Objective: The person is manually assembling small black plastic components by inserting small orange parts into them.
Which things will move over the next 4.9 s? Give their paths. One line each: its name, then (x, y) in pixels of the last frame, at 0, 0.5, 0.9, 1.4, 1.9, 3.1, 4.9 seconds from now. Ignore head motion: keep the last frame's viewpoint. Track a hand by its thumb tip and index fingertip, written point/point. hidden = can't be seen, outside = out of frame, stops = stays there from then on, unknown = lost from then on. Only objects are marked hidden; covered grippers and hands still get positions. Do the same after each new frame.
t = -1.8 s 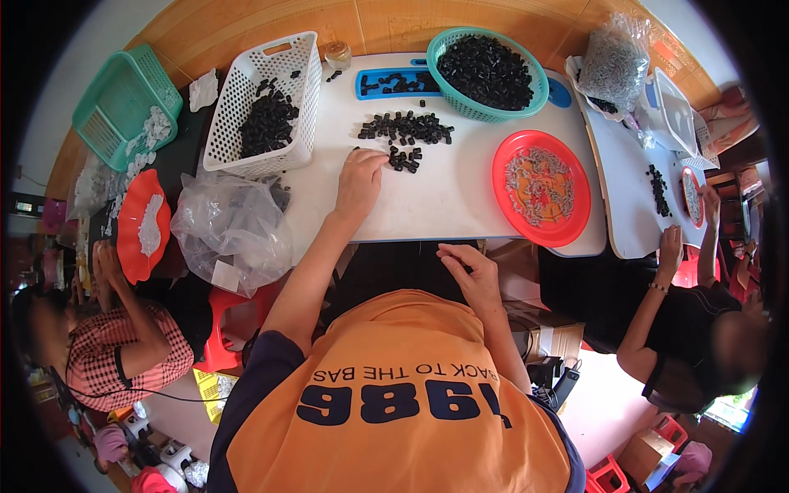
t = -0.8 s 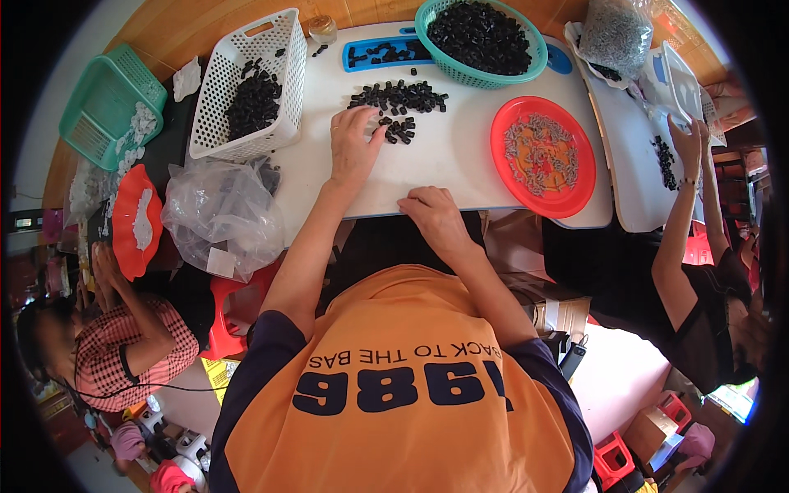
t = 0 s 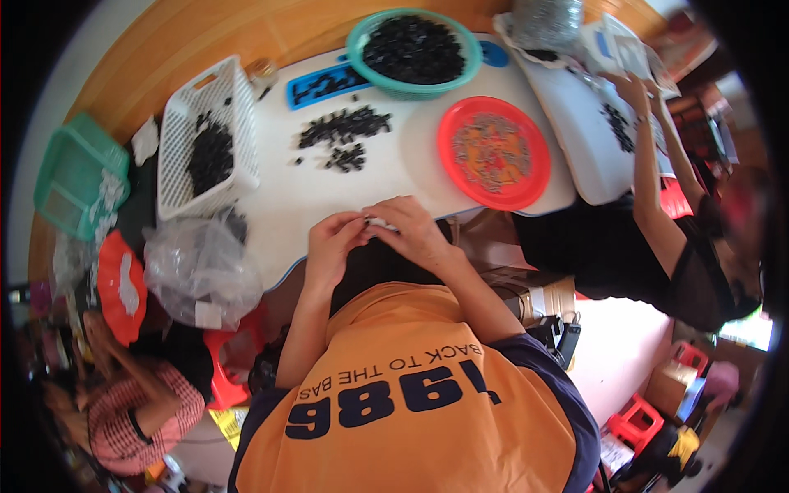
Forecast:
small black plastic shell: (367, 221) (322, 213) (311, 229) (317, 226) (316, 222) (354, 240) (311, 229)
left hand: (357, 221)/(362, 216) (313, 216)/(314, 210) (304, 234)/(304, 230) (309, 230)/(312, 222) (310, 228)/(312, 219) (346, 246)/(348, 234) (298, 236)/(304, 225)
right hand: (376, 229)/(369, 210) (515, 162)/(515, 155) (514, 155)/(510, 149) (509, 141)/(509, 135) (509, 142)/(511, 139) (359, 245)/(346, 221) (325, 232)/(318, 221)

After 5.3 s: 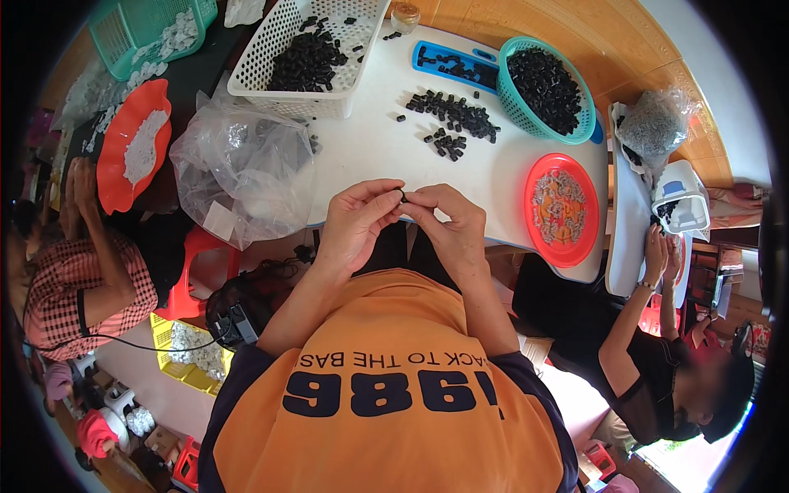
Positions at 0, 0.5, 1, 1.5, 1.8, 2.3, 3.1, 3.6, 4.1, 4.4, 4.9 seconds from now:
small black plastic shell: (403, 197) (407, 208) (414, 208) (412, 210) (409, 215) (412, 219) hidden hidden hidden hidden hidden
small black plastic shell: hidden hidden hidden hidden hidden hidden (436, 134) (439, 137) (413, 193) (405, 190) (426, 194)
left hand: (390, 195)/(398, 184) (395, 205)/(401, 186) (400, 211)/(415, 199) (395, 215)/(410, 197) (396, 218)/(407, 202) (398, 214)/(411, 210) (437, 145)/(434, 130) (436, 146)/(435, 135) (407, 193)/(413, 184) (401, 191)/(405, 182) (422, 203)/(425, 185)
right hand: (407, 209)/(410, 195) (403, 221)/(396, 197) (407, 223)/(404, 199) (405, 224)/(401, 201) (402, 228)/(399, 206) (397, 232)/(401, 203) (510, 240)/(512, 222) (575, 244)/(578, 236) (570, 206)/(571, 200) (566, 206)/(567, 198) (580, 198)/(579, 195)

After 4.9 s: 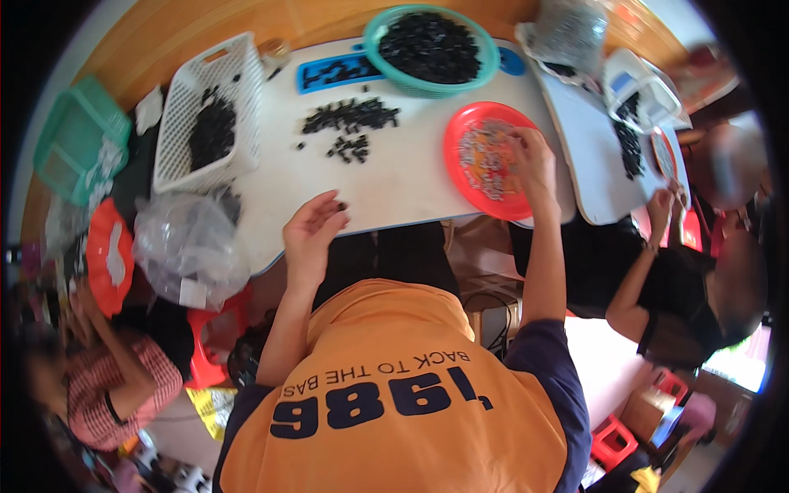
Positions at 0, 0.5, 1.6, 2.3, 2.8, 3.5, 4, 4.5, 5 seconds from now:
small black plastic shell: (341, 206) (352, 226) (341, 257) (312, 241) (330, 213) (365, 214) (381, 232) (371, 257) (366, 264)
small black plastic plunger: hidden hidden hidden (342, 142) (344, 210) (368, 218) hidden hidden hidden
left hand: (341, 216)/(337, 198) (351, 236)/(339, 207) (340, 267)/(332, 249) (312, 253)/(311, 237) (318, 221)/(323, 208) (354, 218)/(362, 207) (371, 231)/(378, 222) (358, 257)/(362, 243) (352, 260)/(360, 246)
right hand: (512, 139)/(510, 136) (367, 227)/(354, 195) (342, 243)/(333, 228) (349, 144)/(345, 138) (351, 210)/(343, 201) (376, 220)/(373, 208) (391, 245)/(393, 229) (379, 268)/(379, 253) (377, 287)/(379, 272)

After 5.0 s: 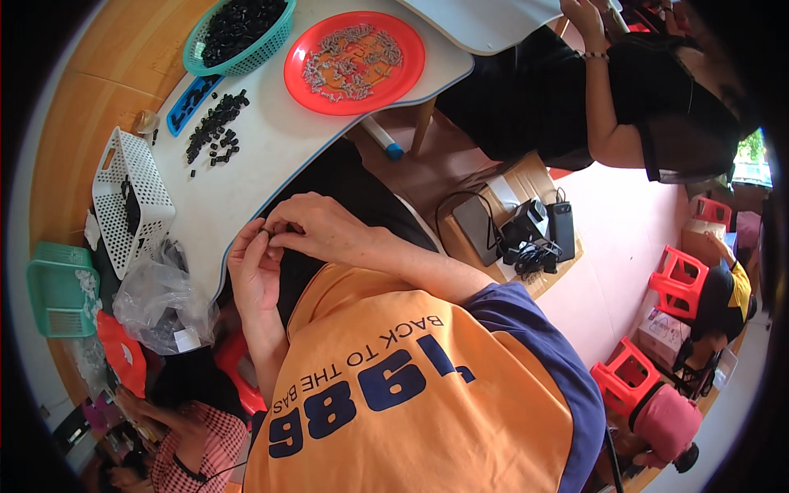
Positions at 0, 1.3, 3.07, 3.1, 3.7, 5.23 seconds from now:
small black plastic shell: (266, 232) (252, 245) hidden hidden hidden hidden
small black plastic shell: (192, 173) (192, 173) (196, 173) (197, 173) (201, 191) (202, 191)
left hand: (259, 236)/(261, 220) (248, 253)/(255, 235) (201, 174)/(197, 171) (202, 174)/(198, 171) (207, 191)/(201, 187) (208, 191)/(203, 187)
right hand: (279, 246)/(275, 231) (259, 259)/(241, 244) (305, 205)/(291, 193) (310, 198)/(296, 186) (381, 71)/(378, 64) (381, 62)/(379, 55)

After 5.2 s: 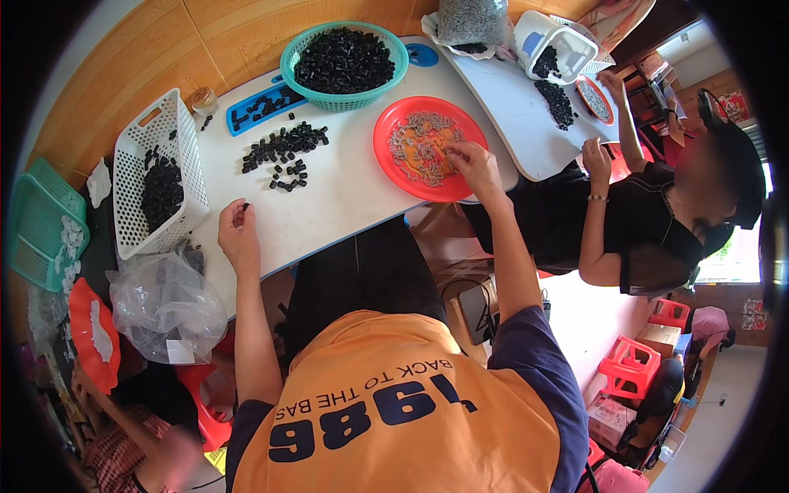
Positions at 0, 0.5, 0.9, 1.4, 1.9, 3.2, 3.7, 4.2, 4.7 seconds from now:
small black plastic shell: (245, 206) (244, 207) (244, 209) (311, 238) (298, 246) (291, 251) (287, 260) stops
tiny metal spring: hidden hidden hidden (315, 239) (298, 247) hidden hidden hidden hidden
right hand: (452, 156)/(450, 148) (440, 160)/(439, 153) (437, 159)/(436, 151) (323, 237)/(317, 229) (308, 250)/(304, 238) (308, 219)/(301, 211) (282, 175)/(280, 143) (292, 178)/(287, 160) (319, 154)/(314, 149)

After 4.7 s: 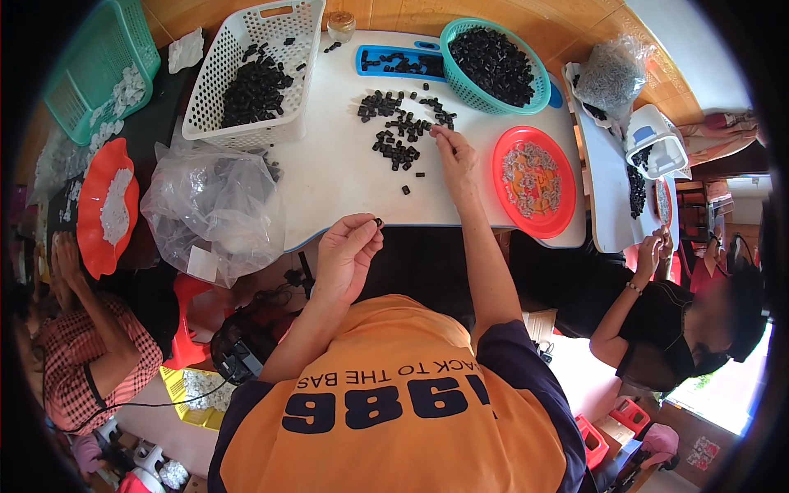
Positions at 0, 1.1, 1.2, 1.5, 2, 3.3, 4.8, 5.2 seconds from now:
small black plastic shell: (378, 222) (385, 208) (385, 208) (391, 218) (390, 222) (410, 237) (389, 200) hidden
small black plastic plunger: (433, 131) (406, 209) (405, 213) (398, 221) hidden hidden hidden hidden
left hand: (366, 226)/(369, 218) (369, 212)/(375, 200) (369, 213)/(376, 201) (376, 224)/(379, 212) (377, 226)/(378, 212) (396, 235)/(405, 220) (374, 198)/(384, 189) (364, 92)/(370, 83)
right hand: (440, 135)/(435, 128) (413, 214)/(410, 192) (411, 218)/(409, 197) (406, 226)/(402, 212) (400, 233)/(400, 219) (403, 251)/(403, 223) (420, 236)/(429, 198) (445, 230)/(442, 209)

